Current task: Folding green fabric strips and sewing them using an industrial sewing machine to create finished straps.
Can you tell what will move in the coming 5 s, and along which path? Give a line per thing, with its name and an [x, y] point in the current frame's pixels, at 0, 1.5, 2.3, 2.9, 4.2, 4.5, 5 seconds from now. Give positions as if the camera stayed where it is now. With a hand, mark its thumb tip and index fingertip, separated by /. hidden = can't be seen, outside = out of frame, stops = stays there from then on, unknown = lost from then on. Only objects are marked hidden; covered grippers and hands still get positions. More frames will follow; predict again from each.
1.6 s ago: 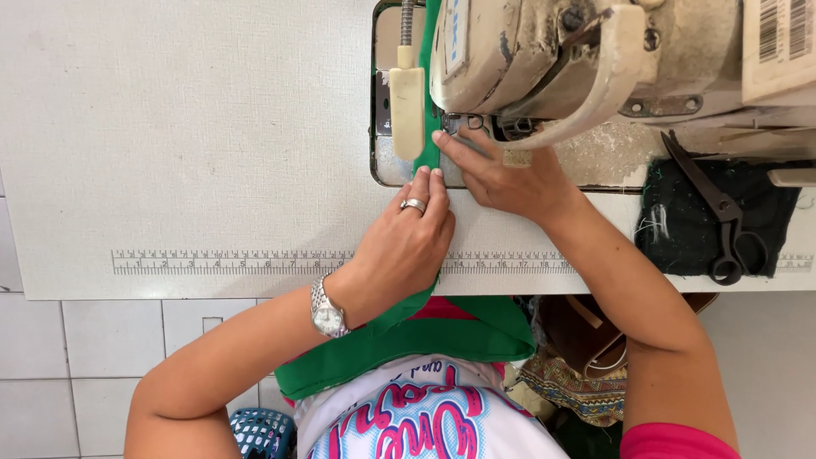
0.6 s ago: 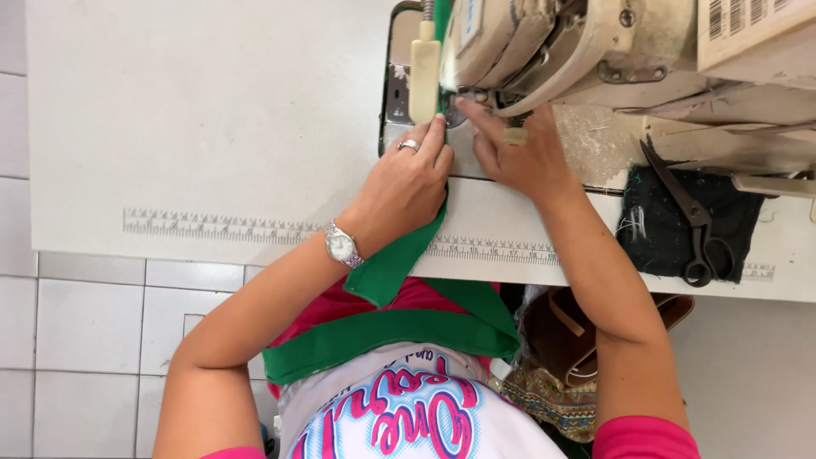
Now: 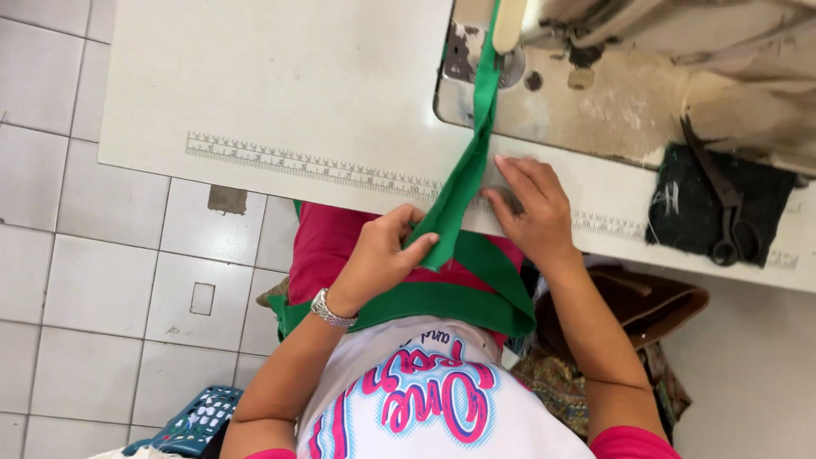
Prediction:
green fabric strip: [474, 153] [478, 149] [461, 124] [458, 129] [475, 139] [475, 134] [477, 128]
left hand: [434, 240]/[425, 229] [440, 243]/[437, 245] [432, 202]/[448, 194] [431, 207]/[444, 194] [468, 181]/[482, 166] [455, 178]/[471, 172] [470, 112]/[492, 99]
right hand: [485, 184]/[496, 159] [465, 209]/[462, 187] [440, 170]/[446, 160] [467, 129]/[469, 126] [485, 199]/[470, 195] stops

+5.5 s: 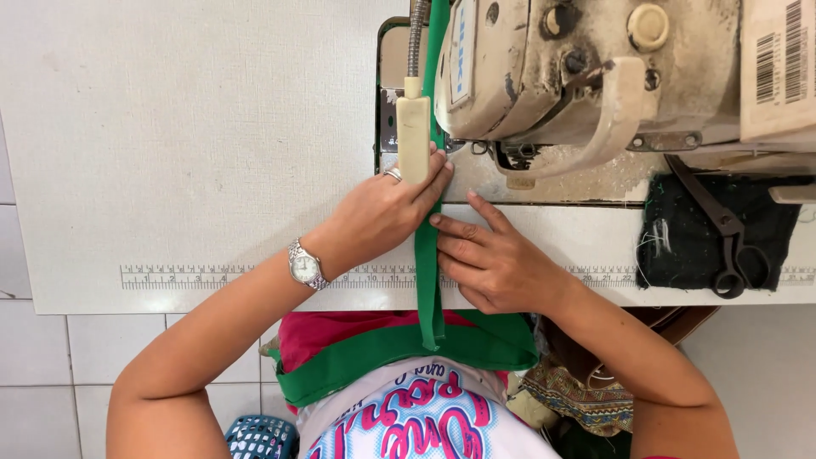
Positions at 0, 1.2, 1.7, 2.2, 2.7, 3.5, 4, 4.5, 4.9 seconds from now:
green fabric strip: [430, 204] [431, 186] [435, 156] [429, 171] [431, 183] [431, 187] [432, 194] stops
left hand: [424, 190]/[451, 168] [423, 167]/[443, 148] [422, 179]/[441, 159] [433, 280]/[437, 268] [435, 290]/[430, 279] [433, 288]/[437, 286] [421, 233]/[412, 222] [412, 225]/[408, 226] [418, 259]/[426, 249]
right hand: [456, 266]/[436, 258] [458, 223]/[438, 216] [467, 208]/[436, 197] [460, 209]/[437, 197] [460, 244]/[432, 220] [453, 303]/[430, 269] [448, 302]/[432, 276] [448, 304]/[432, 282] [451, 304]/[430, 284]

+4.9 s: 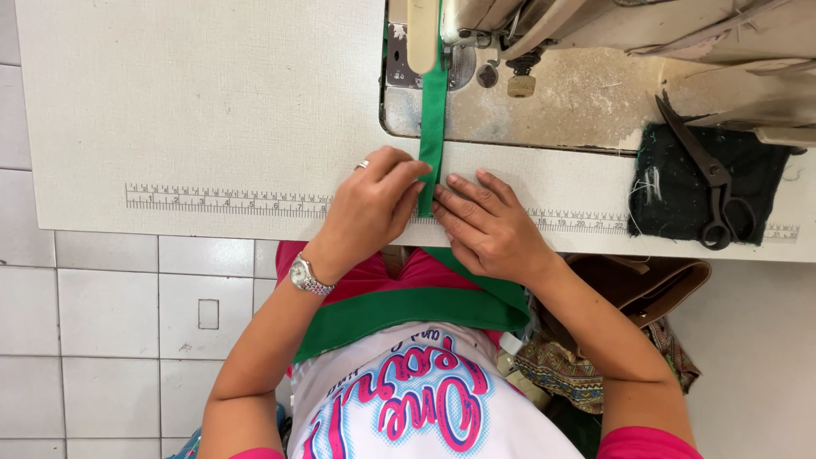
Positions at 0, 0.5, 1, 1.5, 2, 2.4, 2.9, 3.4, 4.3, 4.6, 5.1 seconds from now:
green fabric strip: [433, 117] [436, 116] [434, 120] [435, 117] [436, 113] [439, 97] [441, 83] [443, 62] stops
left hand: [418, 182]/[426, 171] [425, 204]/[440, 187] [432, 211]/[441, 193] [431, 213]/[444, 202] [422, 124]/[431, 117] [436, 133]/[447, 122] [446, 137]/[447, 125] [435, 119]/[451, 97] [425, 140]/[440, 126] [433, 136]/[447, 122] [434, 120]/[448, 111]
right hand: [448, 229]/[429, 210] [451, 229]/[438, 218] [452, 226]/[438, 217] [453, 225]/[434, 217] [454, 228]/[435, 216] [456, 224]/[435, 214] [448, 220]/[433, 210] [446, 193]/[428, 182] [444, 176]/[430, 160] [445, 169]/[436, 158] [446, 144]/[441, 140]

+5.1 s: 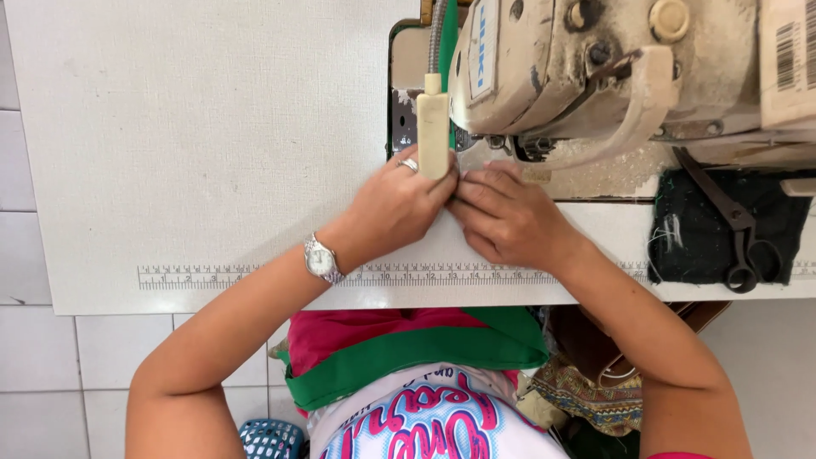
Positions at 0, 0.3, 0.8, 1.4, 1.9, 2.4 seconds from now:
green fabric strip: [451, 128] [452, 123] [448, 129] [450, 126] [450, 111] [439, 62]
left hand: [444, 186]/[458, 174] [437, 182]/[449, 168] [437, 184]/[443, 175] [444, 184]/[450, 180] [434, 191]/[451, 173] [434, 174]/[450, 147]
right hand: [458, 215]/[452, 209] [462, 204]/[456, 194] [466, 211]/[452, 195] [467, 205]/[451, 195] [471, 196]/[451, 181] [481, 182]/[453, 154]

